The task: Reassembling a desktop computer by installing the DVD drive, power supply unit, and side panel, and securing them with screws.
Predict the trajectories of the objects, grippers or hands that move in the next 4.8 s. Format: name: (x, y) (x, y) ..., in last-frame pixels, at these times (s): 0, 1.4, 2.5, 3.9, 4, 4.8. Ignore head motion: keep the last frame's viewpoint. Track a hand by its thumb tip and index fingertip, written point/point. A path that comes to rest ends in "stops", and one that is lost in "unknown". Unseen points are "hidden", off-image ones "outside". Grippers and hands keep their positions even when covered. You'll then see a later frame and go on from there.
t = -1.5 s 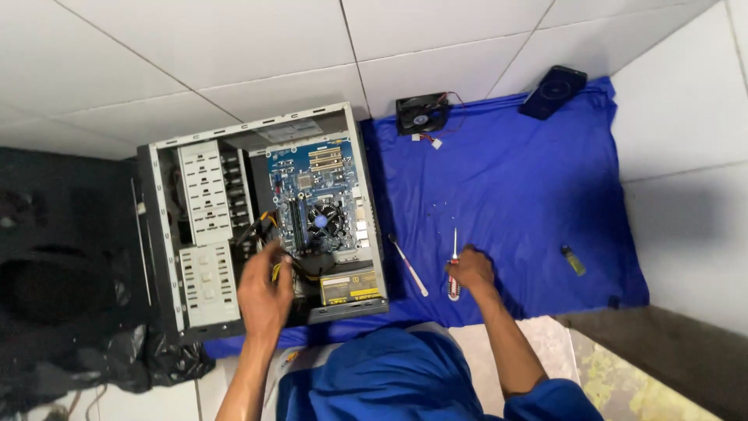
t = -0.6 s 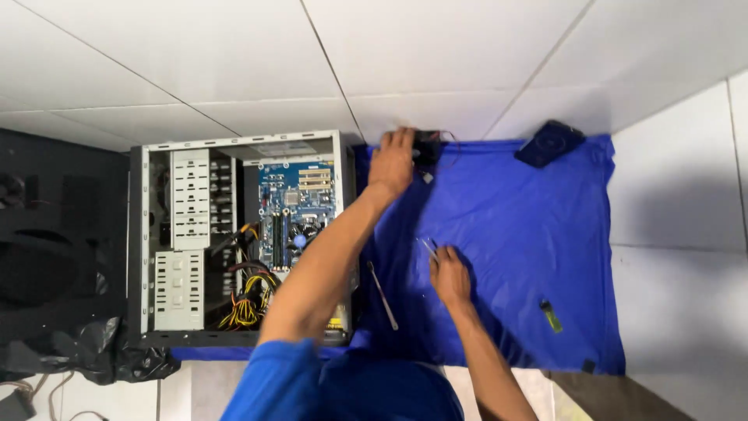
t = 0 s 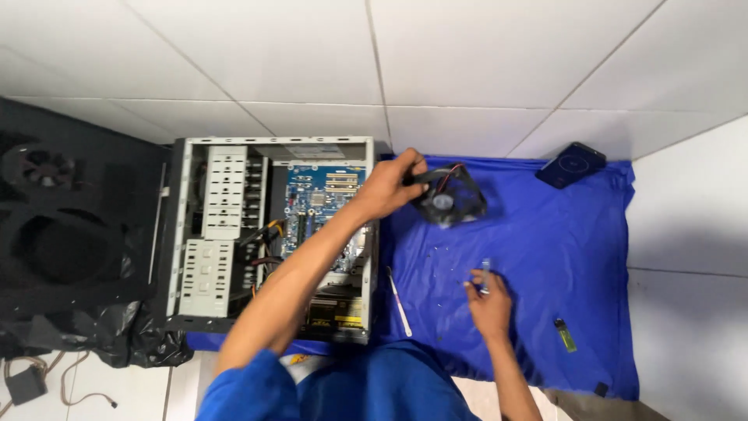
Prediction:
black case fan: (449, 196) (257, 266) (340, 263) (346, 246) stops
screwdriver with stars-and-stripes handle: (484, 281) (282, 314) (428, 318) (362, 313) (354, 319) (381, 335)
left hand: (426, 191)/(421, 170) (237, 275)/(253, 249) (343, 264)/(342, 255) (336, 315)/(340, 304) (330, 321)/(335, 313) (330, 298)/(336, 291)
right hand: (464, 287)/(472, 274) (258, 309)/(274, 301) (415, 328)/(416, 318) (337, 313)/(339, 310) (330, 325)/(332, 322) (384, 356)/(376, 327)

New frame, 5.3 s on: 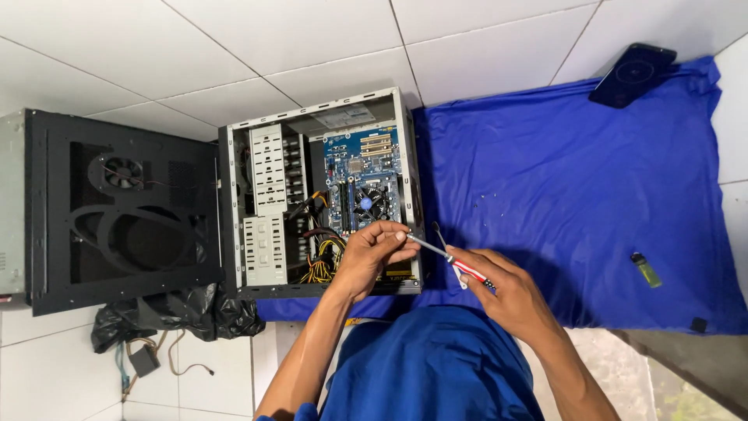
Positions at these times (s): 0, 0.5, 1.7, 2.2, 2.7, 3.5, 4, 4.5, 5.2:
screwdriver with stars-and-stripes handle: (453, 261) (473, 260) (454, 219) (482, 219) (464, 221) (454, 220) (451, 218) (447, 233) (441, 228)
left hand: (402, 235)/(407, 229) (421, 241)/(423, 235) (415, 232)/(409, 221) stops
right hand: (464, 278)/(447, 253) (479, 276)/(469, 251) (463, 228)/(462, 215) (448, 225)/(448, 216) (428, 236)/(431, 228) (425, 238)/(439, 233) (425, 236)/(440, 232) (427, 235)/(439, 240) (426, 234)/(436, 234)

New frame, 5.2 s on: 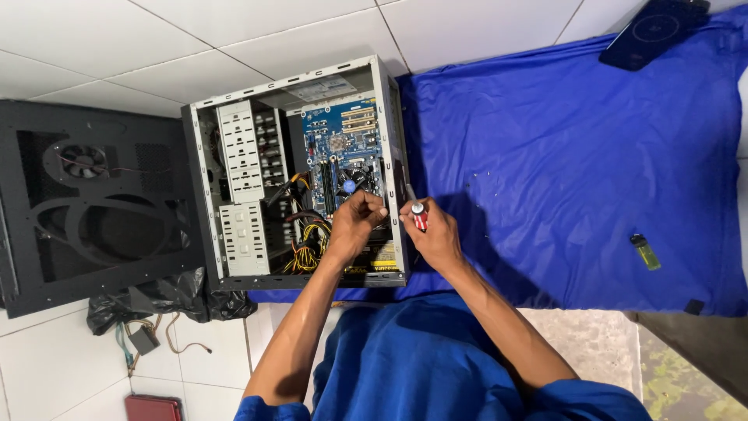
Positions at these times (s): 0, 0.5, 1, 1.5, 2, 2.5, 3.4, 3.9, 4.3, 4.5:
screwdriver with stars-and-stripes handle: (417, 210) (432, 197) (435, 196) (435, 196) (431, 200) (432, 198) (433, 196) (426, 206) (430, 203) (414, 218)

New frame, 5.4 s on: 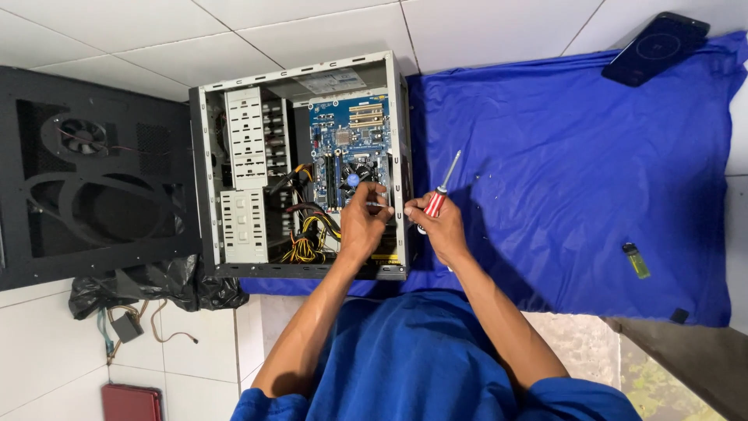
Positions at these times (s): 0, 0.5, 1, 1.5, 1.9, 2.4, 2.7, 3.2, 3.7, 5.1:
screwdriver with stars-and-stripes handle: (441, 194) (444, 193) (465, 214) (458, 212) (455, 212) (455, 213) (457, 213) (459, 215) (458, 215) (446, 210)
left hand: (392, 211)/(386, 192) (408, 213)/(407, 208) (408, 214)/(405, 210) (407, 215)/(407, 208) (406, 215)/(406, 203) (407, 215)/(408, 201) (407, 215)/(406, 201) (408, 215)/(409, 201) (408, 216)/(400, 184) (390, 214)/(388, 195)
right hand: (405, 211)/(417, 206) (414, 211)/(424, 205) (475, 227)/(472, 211) (467, 223)/(468, 209) (465, 223)/(464, 209) (464, 224)/(463, 210) (466, 224)/(467, 210) (469, 225)/(469, 211) (468, 225)/(468, 212) (467, 206)/(460, 207)

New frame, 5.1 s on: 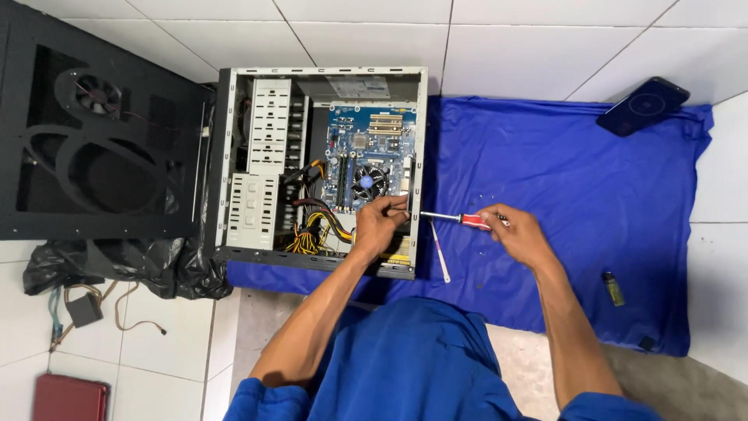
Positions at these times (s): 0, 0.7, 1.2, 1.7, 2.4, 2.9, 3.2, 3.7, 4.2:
screwdriver with stars-and-stripes handle: (464, 219) (463, 222) (464, 220) (465, 214) (467, 210) (470, 218) (478, 224) (476, 208) (471, 210)
left hand: (408, 217)/(408, 198) (409, 216)/(409, 200) (411, 216)/(410, 199) (409, 215)/(410, 199) (408, 213)/(410, 195) (403, 217)/(410, 200) (403, 227)/(405, 188) (328, 312)/(328, 292) (341, 324)/(344, 306)
right hand: (485, 217)/(477, 217) (482, 226)/(476, 226) (470, 236)/(479, 205) (473, 226)/(477, 211) (472, 220)/(474, 204) (479, 232)/(476, 215) (485, 238)/(484, 219) (491, 219)/(484, 205) (481, 222)/(481, 208)

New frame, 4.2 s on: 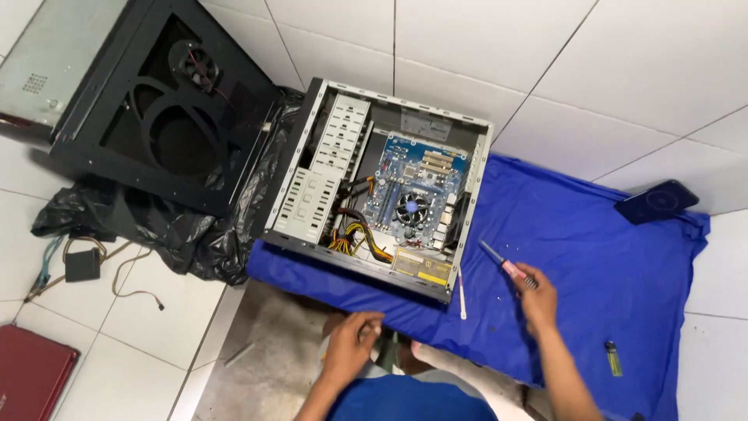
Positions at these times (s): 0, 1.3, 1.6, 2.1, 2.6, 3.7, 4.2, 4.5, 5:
screwdriver with stars-and-stripes handle: (507, 265) (488, 303) stops
black side panel with cutout window and fan: (173, 111) (188, 107) (185, 98) (179, 104) (223, 113) (342, 137) (397, 195) stops
left hand: (374, 334)/(381, 318) (130, 124)/(100, 103) (116, 148)/(87, 154) (104, 130)/(107, 130) outside (186, 170)/(187, 146) (289, 200)/(290, 185) stops
right hand: (515, 279)/(516, 267) (460, 246)/(464, 234) (456, 250)/(458, 236) (442, 240)/(442, 224) (567, 114)/(461, 92) (417, 273)/(440, 227) (451, 281)/(467, 255) stops

